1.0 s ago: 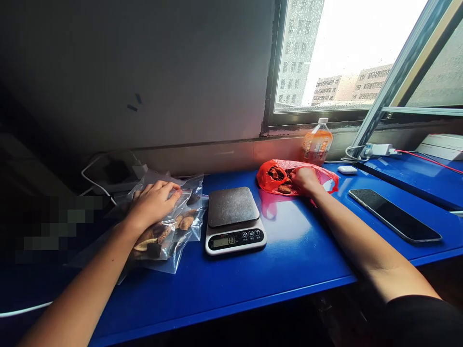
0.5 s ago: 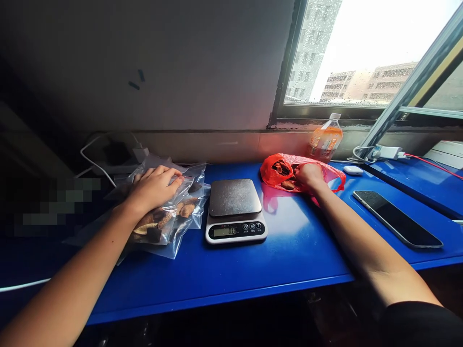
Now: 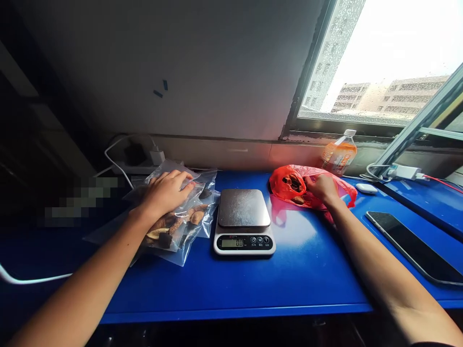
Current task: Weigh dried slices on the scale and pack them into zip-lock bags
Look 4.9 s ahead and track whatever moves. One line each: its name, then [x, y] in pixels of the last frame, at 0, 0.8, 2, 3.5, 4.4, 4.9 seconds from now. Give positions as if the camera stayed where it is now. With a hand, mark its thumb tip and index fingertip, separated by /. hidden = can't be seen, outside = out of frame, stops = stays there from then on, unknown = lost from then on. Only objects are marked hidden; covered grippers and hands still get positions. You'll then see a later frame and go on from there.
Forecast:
clear zip-lock bag: [177, 198] [194, 183] [234, 185] [217, 202] [214, 211] [227, 259]
left hand: [192, 181]/[192, 179] [192, 165]/[193, 160] [229, 195]/[217, 171] [200, 177]/[196, 170] [201, 181]/[196, 181] [224, 201]/[223, 206]
right hand: [307, 179]/[310, 189] [285, 176]/[280, 173] [240, 216]/[242, 204] [238, 224]/[243, 232] [236, 233]/[244, 236] [256, 208]/[256, 200]

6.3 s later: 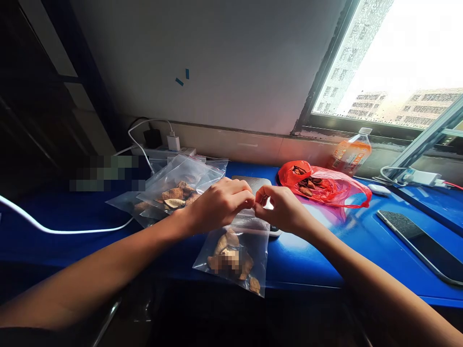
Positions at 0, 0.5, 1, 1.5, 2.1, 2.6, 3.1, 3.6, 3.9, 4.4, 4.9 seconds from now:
clear zip-lock bag: [234, 251] [234, 250] [245, 245] [225, 242] [237, 235] [265, 217] [276, 223] [362, 207] [342, 193] [334, 175] [327, 159]
left hand: [251, 203]/[251, 207] [249, 203]/[250, 206] [250, 210]/[253, 214] [245, 190]/[245, 194] [237, 178]/[226, 190] [238, 192]/[240, 196] [246, 167]/[238, 173] [252, 199]/[254, 190] [250, 198]/[252, 192] [246, 194]/[248, 192] [244, 196]/[247, 196]
right hand: [255, 208]/[259, 208] [260, 212]/[256, 217] [266, 199]/[265, 204] [254, 202]/[257, 206] [259, 191]/[274, 198] [278, 184]/[280, 175] [279, 253]/[289, 217] [377, 227]/[385, 212] [368, 216]/[366, 197] [344, 174]/[352, 169] [344, 145]/[350, 144]

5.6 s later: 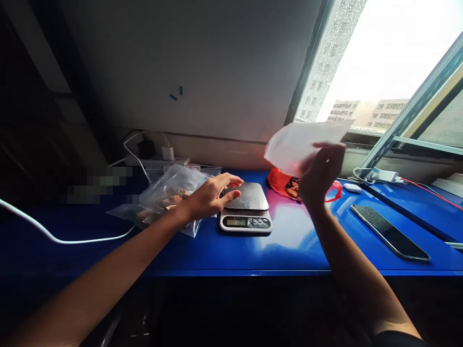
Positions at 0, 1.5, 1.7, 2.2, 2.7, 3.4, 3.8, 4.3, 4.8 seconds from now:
clear zip-lock bag: [302, 147] [240, 168] [239, 169] [223, 199] [222, 212] [218, 224] [218, 239] [223, 246] [227, 251]
left hand: [242, 194]/[245, 185] [209, 159]/[213, 157] [209, 158]/[214, 156] [210, 158]/[215, 164] [220, 171]/[227, 180] [230, 179]/[228, 183] [238, 191]/[238, 194] [242, 198]/[242, 201] [240, 199]/[240, 202]

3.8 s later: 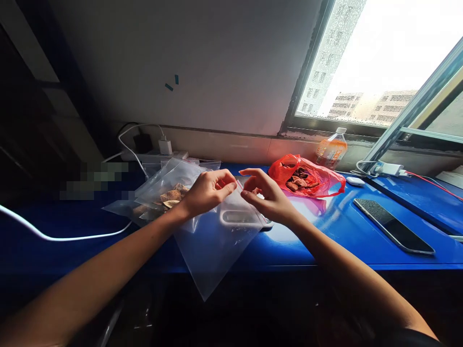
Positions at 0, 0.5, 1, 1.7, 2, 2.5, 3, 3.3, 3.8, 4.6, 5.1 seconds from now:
clear zip-lock bag: [217, 236] [223, 243] [227, 248] [213, 230] [206, 211] [184, 173] [229, 224] [245, 239] [295, 218] [296, 211] [296, 211]
clear zip-lock bag of dried slices: [171, 187] [171, 187] [171, 187] [171, 187] [171, 187] [171, 187] [171, 187] [171, 187] [180, 196] [186, 203] [210, 213]
left hand: [238, 185]/[238, 189] [243, 193]/[243, 196] [240, 194]/[240, 197] [230, 179]/[230, 182] [213, 159]/[211, 161] [172, 137]/[167, 137] [232, 176]/[226, 178] [241, 183]/[238, 183] [197, 172]/[201, 171] [204, 175]/[210, 171] [229, 184]/[232, 186]
right hand: [242, 193]/[240, 177] [242, 198]/[239, 184] [243, 196]/[239, 183] [240, 191]/[238, 183] [242, 186]/[240, 181] [259, 185]/[251, 181] [250, 181]/[246, 182] [253, 187]/[244, 188] [287, 190]/[284, 194] [269, 184]/[266, 187] [235, 188]/[237, 186]

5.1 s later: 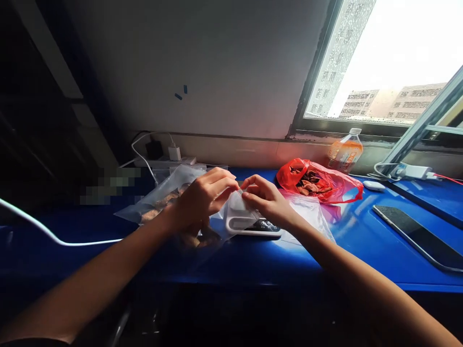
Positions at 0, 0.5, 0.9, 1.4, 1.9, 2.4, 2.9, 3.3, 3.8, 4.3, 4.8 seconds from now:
clear zip-lock bag of dried slices: [213, 220] [215, 232] [219, 236] [219, 240] [219, 243] [225, 243] [226, 242] stops
left hand: [233, 190]/[237, 192] [238, 199]/[241, 202] [242, 204]/[242, 207] [243, 207]/[242, 209] [244, 209]/[242, 208] [243, 215]/[238, 216] stops
right hand: [239, 193]/[241, 192] [245, 204]/[257, 214] [245, 206]/[253, 219] [245, 207]/[256, 219] [245, 207]/[256, 219] [249, 215]/[258, 228] [247, 219]/[255, 229] [247, 218]/[256, 229] [248, 218]/[257, 229] stops

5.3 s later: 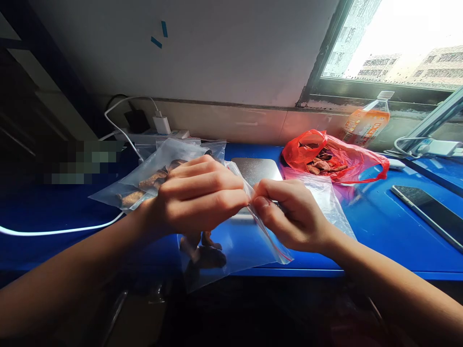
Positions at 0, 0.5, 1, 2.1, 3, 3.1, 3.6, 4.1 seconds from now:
clear zip-lock bag of dried slices: [228, 239] [238, 243] [265, 223] [220, 235] [215, 181] [206, 157] [235, 125] [275, 118]
left hand: [246, 200]/[245, 206] [248, 211]/[247, 212] [246, 202]/[250, 212] [232, 184]/[219, 184] [175, 132]/[177, 147] [157, 114]/[175, 127] [166, 117]/[172, 127] [189, 135]/[192, 135]
right hand: [254, 205]/[271, 220] [255, 197]/[274, 223] [279, 168]/[292, 198] [248, 179]/[247, 187] [268, 157]/[269, 165] [249, 184]/[263, 196] [250, 168]/[242, 166] [288, 150]/[287, 150]

